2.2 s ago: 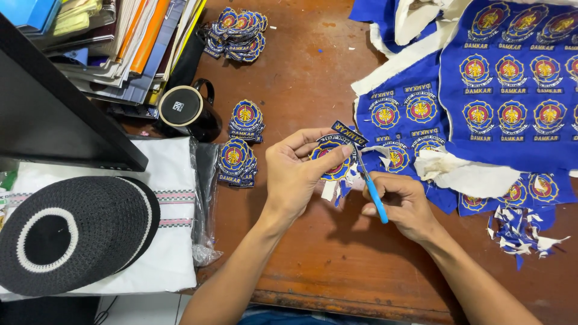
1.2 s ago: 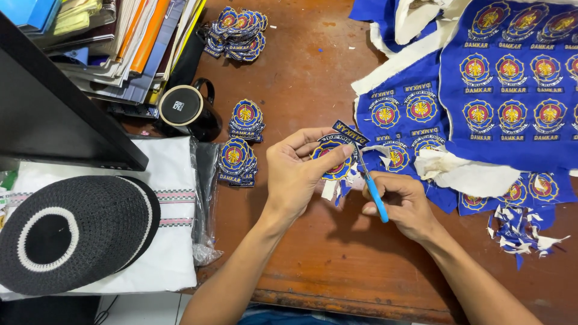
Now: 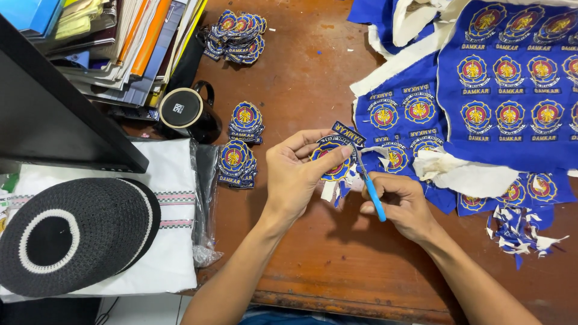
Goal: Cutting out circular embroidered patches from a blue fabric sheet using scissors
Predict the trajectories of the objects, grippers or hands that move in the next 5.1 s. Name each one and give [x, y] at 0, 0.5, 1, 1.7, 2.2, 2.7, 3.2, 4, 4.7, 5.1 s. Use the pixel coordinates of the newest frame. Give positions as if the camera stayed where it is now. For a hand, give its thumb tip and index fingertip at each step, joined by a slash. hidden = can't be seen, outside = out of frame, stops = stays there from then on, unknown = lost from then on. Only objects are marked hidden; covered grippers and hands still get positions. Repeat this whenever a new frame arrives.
blue-handled scissors: [368, 182] [369, 183] [368, 181] [369, 183] [378, 171] [415, 147] [413, 141] [409, 146] [387, 165] [372, 174]
round embroidered DAMKAR patch: [332, 154] [333, 155] [332, 152] [334, 156] [327, 154] [343, 157] [352, 168] [368, 161] [341, 152] [338, 157]
left hand: [351, 151]/[335, 133] [350, 149]/[335, 131] [349, 145]/[335, 129] [347, 144]/[338, 135] [338, 140]/[328, 135] [356, 154]/[349, 139] [369, 177]/[360, 156] [360, 206]/[353, 204] [354, 154]/[346, 143] [349, 157]/[342, 142]
right hand: [357, 205]/[381, 210] [358, 207]/[380, 211] [357, 204]/[381, 211] [359, 207]/[381, 212] [362, 192]/[376, 199] [415, 165]/[427, 160] [402, 161]/[416, 161] [395, 168]/[419, 169] [375, 186]/[391, 187] [364, 200]/[376, 200]

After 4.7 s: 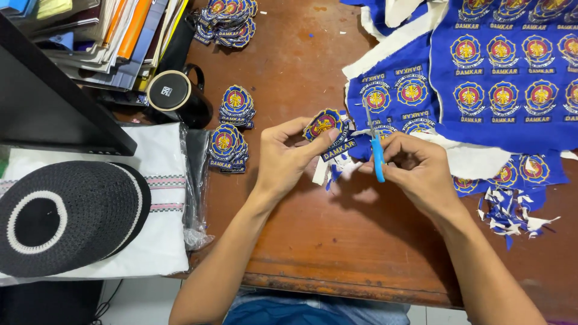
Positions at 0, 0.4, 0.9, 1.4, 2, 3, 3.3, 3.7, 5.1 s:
blue-handled scissors: [376, 144] [361, 154] [365, 152] [382, 143] [382, 139] [388, 135] [381, 140] [383, 140] [354, 158]
round embroidered DAMKAR patch: [329, 132] [325, 136] [324, 136] [347, 153] [353, 149] [356, 144] [352, 143] [353, 145] [330, 125]
left hand: [342, 133]/[334, 122] [336, 135]/[329, 121] [337, 135]/[330, 122] [360, 160]/[356, 138] [348, 137]/[351, 128] [362, 151]/[359, 131] [362, 149]/[364, 141] [356, 142]/[357, 141] [330, 120]/[328, 119]
right hand: [364, 166]/[379, 167] [353, 181]/[365, 181] [356, 175]/[368, 177] [365, 162]/[391, 165] [363, 161]/[390, 163] [369, 153]/[393, 162] [367, 163]/[389, 166] [368, 161]/[387, 165] [359, 164]/[358, 195]

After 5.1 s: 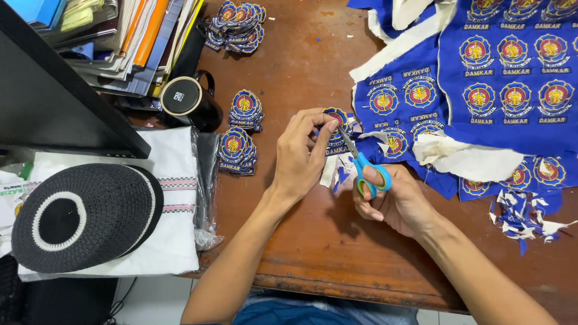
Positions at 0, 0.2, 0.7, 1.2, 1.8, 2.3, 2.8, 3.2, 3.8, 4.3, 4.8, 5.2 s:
blue-handled scissors: [359, 161] [360, 160] [360, 159] [357, 162] [355, 163] [354, 163] [355, 160] [390, 141] [412, 127] [404, 139] [396, 141] [387, 171]
round embroidered DAMKAR patch: [335, 129] [336, 129] [336, 129] [334, 129] [333, 129] [333, 128] [338, 125] [352, 141] [382, 136] [371, 146] [367, 149] [352, 134]
left hand: [335, 124]/[334, 123] [335, 123]/[335, 123] [334, 123]/[334, 123] [331, 122]/[331, 122] [332, 122]/[332, 121] [330, 121]/[329, 121] [330, 118]/[332, 119] [350, 136]/[347, 134] [349, 176]/[355, 154] [355, 152]/[353, 149] [354, 158]/[357, 158] [346, 146]/[347, 143]
right hand: [365, 167]/[364, 198] [366, 165]/[363, 196] [362, 165]/[362, 195] [361, 169]/[358, 198] [357, 169]/[356, 198] [353, 171]/[355, 197] [355, 169]/[352, 195] [371, 155]/[390, 169] [392, 140]/[415, 156] [386, 156]/[406, 165] [388, 160]/[404, 167] [375, 194]/[394, 204]

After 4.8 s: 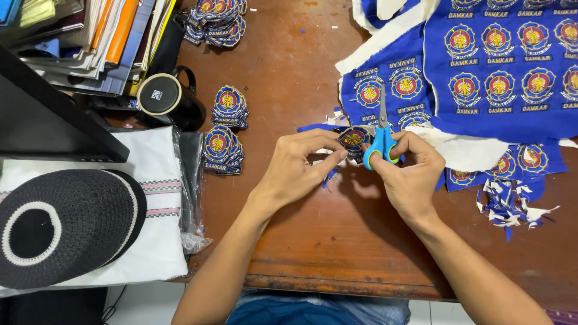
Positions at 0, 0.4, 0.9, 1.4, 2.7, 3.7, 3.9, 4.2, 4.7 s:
blue-handled scissors: [383, 134] [375, 165] [355, 166] [356, 164] [393, 129] [397, 132] [395, 133] [391, 134] [387, 134]
round embroidered DAMKAR patch: [354, 143] [338, 129] [330, 124] [333, 124] [357, 137] [359, 135] [358, 136] [356, 137] [351, 139]
left hand: [341, 153]/[344, 153] [333, 141]/[333, 138] [320, 138]/[321, 135] [320, 140]/[322, 138] [340, 160]/[345, 152] [341, 144]/[344, 140] [338, 142]/[340, 138] [336, 140]/[336, 141] [335, 147]/[334, 143]
right hand: [376, 153]/[392, 160] [363, 189]/[382, 199] [356, 183]/[368, 200] [362, 180]/[370, 200] [377, 146]/[400, 159] [378, 150]/[395, 163] stops

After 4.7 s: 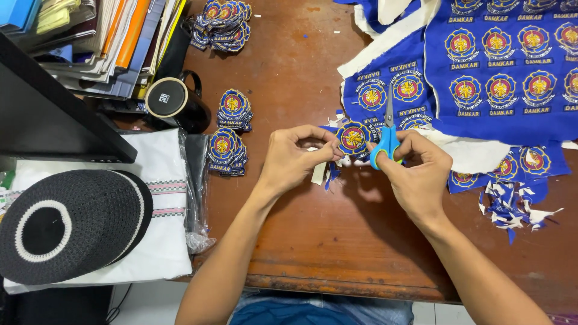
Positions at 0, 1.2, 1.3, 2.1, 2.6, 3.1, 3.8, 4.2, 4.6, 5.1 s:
blue-handled scissors: [388, 134] [358, 161] [359, 160] [359, 160] [358, 158] [359, 158] [358, 158] [357, 158] [372, 156] [408, 119]
round embroidered DAMKAR patch: [353, 139] [344, 125] [344, 125] [345, 126] [344, 121] [344, 121] [345, 120] [345, 120] [330, 114] [375, 129]
left hand: [337, 147]/[336, 143] [324, 130]/[323, 125] [324, 129]/[324, 124] [325, 128]/[323, 125] [323, 126]/[322, 123] [321, 122]/[323, 117] [325, 123]/[325, 120] [322, 121]/[324, 117] [316, 116]/[315, 114] [337, 141]/[340, 139]
right hand: [380, 154]/[393, 162] [363, 173]/[368, 199] [365, 173]/[368, 199] [368, 170]/[370, 198] [366, 168]/[370, 194] [370, 168]/[368, 198] [369, 168]/[368, 197] [366, 169]/[368, 198] [367, 175]/[382, 191] [391, 139]/[407, 150]

